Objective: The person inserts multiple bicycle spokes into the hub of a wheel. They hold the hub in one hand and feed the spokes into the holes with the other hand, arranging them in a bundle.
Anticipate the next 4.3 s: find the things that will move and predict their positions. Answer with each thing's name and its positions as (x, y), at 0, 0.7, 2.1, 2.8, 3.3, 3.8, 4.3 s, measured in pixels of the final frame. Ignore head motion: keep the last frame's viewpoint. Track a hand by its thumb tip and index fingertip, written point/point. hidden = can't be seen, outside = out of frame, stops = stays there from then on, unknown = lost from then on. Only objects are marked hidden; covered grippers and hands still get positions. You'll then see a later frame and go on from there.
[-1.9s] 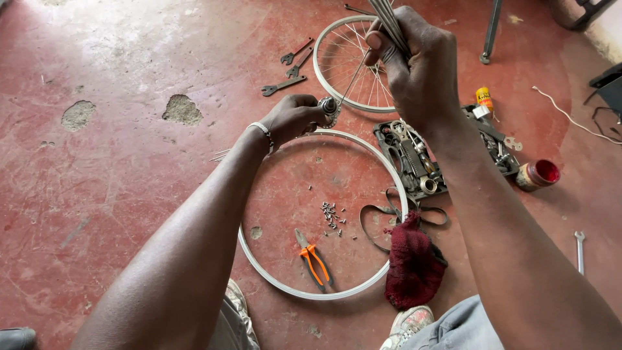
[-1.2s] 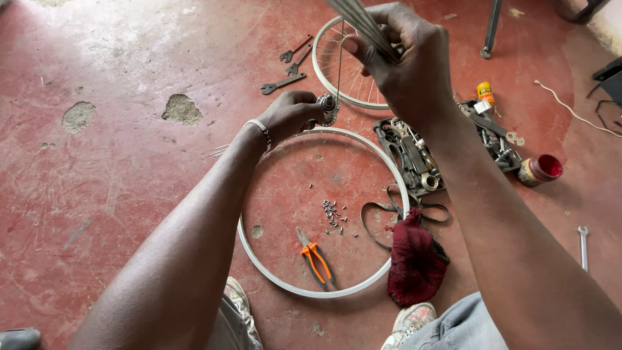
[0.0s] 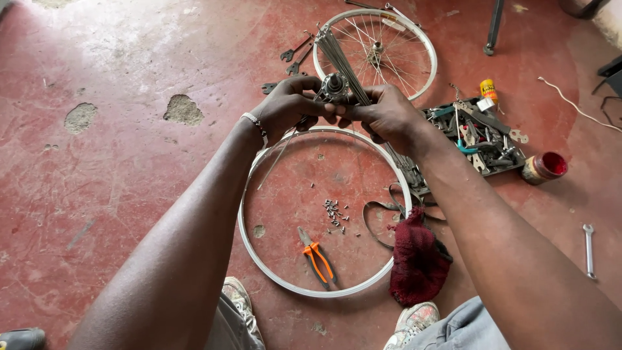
silver wheel hub with threaded spokes: (334, 90) (318, 81) (306, 59) (309, 61) (304, 62) (292, 60) (309, 71)
bundle of metal spokes: (363, 100) (356, 103) (348, 118) (353, 120) (354, 110) (382, 99) (360, 110)
left hand: (331, 108)/(327, 98) (324, 88)/(316, 89) (324, 73)/(317, 86) (327, 84)/(315, 88) (327, 83)/(311, 89) (315, 79)/(307, 82) (323, 89)/(317, 91)
right hand: (331, 107)/(337, 106) (328, 100)/(336, 103) (344, 97)/(335, 116) (348, 109)/(343, 136) (337, 93)/(343, 117) (372, 87)/(373, 102) (335, 110)/(343, 117)

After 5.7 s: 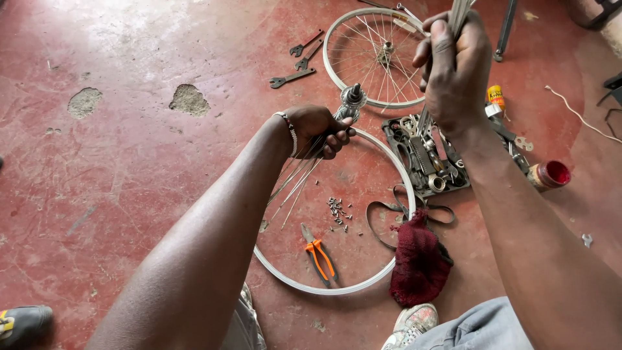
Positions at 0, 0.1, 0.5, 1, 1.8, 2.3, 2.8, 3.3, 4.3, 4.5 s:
silver wheel hub with threaded spokes: (351, 103) (352, 104) (360, 105) (362, 106) (350, 101) (327, 86) (316, 79) (314, 77) (323, 89) (331, 94)
bundle of metal spokes: (451, 34) (447, 33) (418, 36) (411, 42) (408, 73) (376, 120) (366, 122) (376, 111) (412, 63) (427, 51)
left hand: (347, 118)/(350, 129) (349, 121)/(351, 131) (355, 124)/(357, 132) (357, 124)/(360, 133) (348, 119)/(349, 124) (338, 97)/(338, 108) (338, 102)/(331, 103) (333, 102)/(326, 101) (329, 102)/(328, 111) (335, 111)/(333, 112)
right hand: (440, 23)/(428, 26) (435, 22)/(424, 27) (405, 40)/(397, 43) (400, 45)/(390, 48) (406, 64)/(395, 81) (363, 105)/(364, 115) (357, 108)/(355, 119) (372, 104)/(365, 116) (391, 65)/(387, 81) (405, 40)/(396, 53)

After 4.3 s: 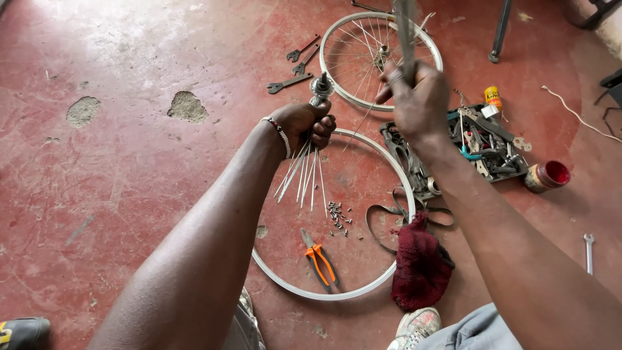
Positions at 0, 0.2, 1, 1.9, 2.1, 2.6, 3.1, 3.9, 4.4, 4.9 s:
silver wheel hub with threaded spokes: (321, 92) (329, 98) (336, 101) (317, 84) (312, 80) (313, 79) (320, 86) (344, 105) (347, 105) (339, 102)
bundle of metal spokes: (408, 66) (421, 54) (409, 48) (368, 114) (357, 120) (401, 97) (391, 95) (422, 52) (409, 56) (404, 60)
left hand: (326, 105)/(326, 114) (332, 114)/(330, 115) (338, 120)/(334, 118) (336, 99)/(331, 105) (333, 101)/(330, 105) (334, 103)/(328, 104) (331, 103)/(334, 109) (348, 120)/(343, 126) (349, 121)/(342, 127) (343, 113)/(336, 123)
right hand: (387, 68)/(383, 84) (400, 44)/(391, 57) (387, 46)/(384, 54) (357, 93)/(355, 110) (347, 104)/(343, 119) (382, 89)/(399, 102) (360, 107)/(367, 112) (402, 49)/(394, 53) (391, 57)/(387, 60) (372, 57)/(381, 49)

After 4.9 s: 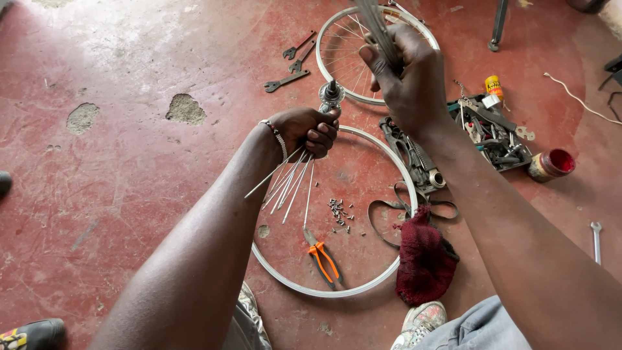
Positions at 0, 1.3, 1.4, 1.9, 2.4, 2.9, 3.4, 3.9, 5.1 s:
silver wheel hub with threaded spokes: (330, 99) (306, 76) (308, 78) (325, 97) (337, 98) (336, 99) (344, 99) (338, 100) (304, 88)
bundle of metal spokes: (391, 54) (408, 77) (386, 94) (438, 32) (403, 42) (395, 45) (389, 48) (385, 60) (393, 102)
left hand: (335, 111)/(328, 121) (330, 97)/(324, 98) (332, 99)/(325, 99) (334, 104)/(339, 114) (344, 112)/(349, 118) (346, 115)/(350, 118) (353, 111)/(356, 119) (351, 109)/(352, 118) (342, 86)/(325, 107)
right hand: (359, 52)/(367, 44) (385, 67)/(391, 89) (358, 99)/(363, 106) (409, 20)/(407, 31) (371, 32)/(367, 34) (362, 44)/(359, 46) (357, 51)/(353, 51) (373, 73)/(358, 71) (370, 96)/(374, 108)

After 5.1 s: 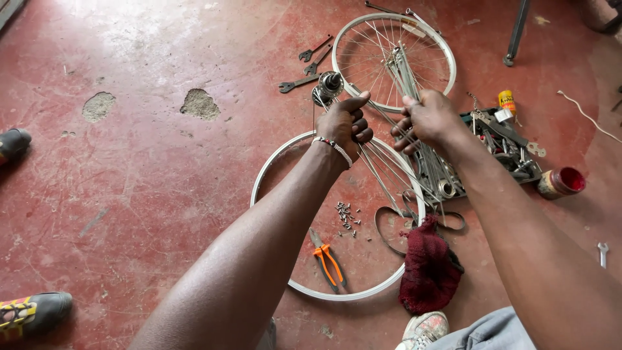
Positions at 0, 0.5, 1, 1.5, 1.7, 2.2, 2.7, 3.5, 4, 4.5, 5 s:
silver wheel hub with threaded spokes: (328, 88) (333, 85) (335, 86) (366, 116) (373, 120) (368, 113) (376, 111) (377, 108) (388, 111) (386, 108) (374, 102)
bundle of metal spokes: (415, 109) (402, 106) (404, 107) (476, 47) (502, 34) (460, 50) (457, 46) (467, 46) (458, 51) (465, 53) (460, 80)
left hand: (365, 90)/(347, 109) (366, 92)/(347, 110) (369, 96)/(350, 112) (367, 139)/(371, 135) (372, 145)/(376, 142) (367, 133)/(367, 133) (376, 136)/(382, 135) (381, 133)/(385, 132) (390, 133)/(391, 137) (389, 132)/(392, 135) (373, 123)/(374, 127)
right hand: (392, 101)/(394, 114) (388, 100)/(394, 109) (379, 115)/(389, 117) (453, 52)/(458, 52) (483, 20)/outside (428, 47)/(424, 35) (427, 53)/(418, 48) (436, 45)/(432, 48) (428, 55)/(422, 52) (435, 48)/(426, 56) (438, 71)/(432, 86)

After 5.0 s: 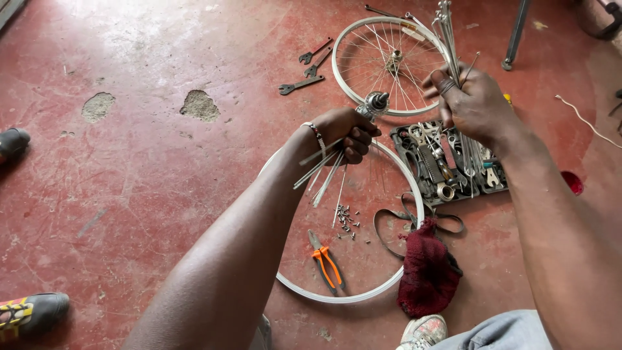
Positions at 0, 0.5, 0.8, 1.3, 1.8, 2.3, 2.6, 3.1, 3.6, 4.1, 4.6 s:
silver wheel hub with threaded spokes: (372, 106) (391, 115) (398, 103) (407, 88) (391, 90) (362, 106) (381, 94) (391, 95) (368, 106) (378, 117) (388, 125)
bundle of metal spokes: (457, 84) (410, 113) (418, 100) (429, 90) (410, 97) (401, 96) (415, 90) (418, 86) (390, 95) (400, 109) (408, 121)
left hand: (371, 126)/(372, 130) (381, 137)/(373, 134) (376, 94)/(385, 119) (360, 127)/(368, 84) (360, 63)/(358, 42) (336, 19)/(344, 46) (334, 15)/outside (311, 26)/(322, 19) (288, 9)/(308, 22) (359, 69)/(352, 92) (372, 120)/(363, 125)
right hand: (435, 75)/(429, 90) (381, 144)/(379, 125) (379, 125)/(379, 104) (382, 106)/(390, 89) (374, 108)/(380, 102) (351, 111)/(358, 90) (370, 100)/(377, 75) (374, 96)/(385, 85) (353, 104)/(362, 90) (361, 110)/(375, 110) (367, 124)/(386, 117)

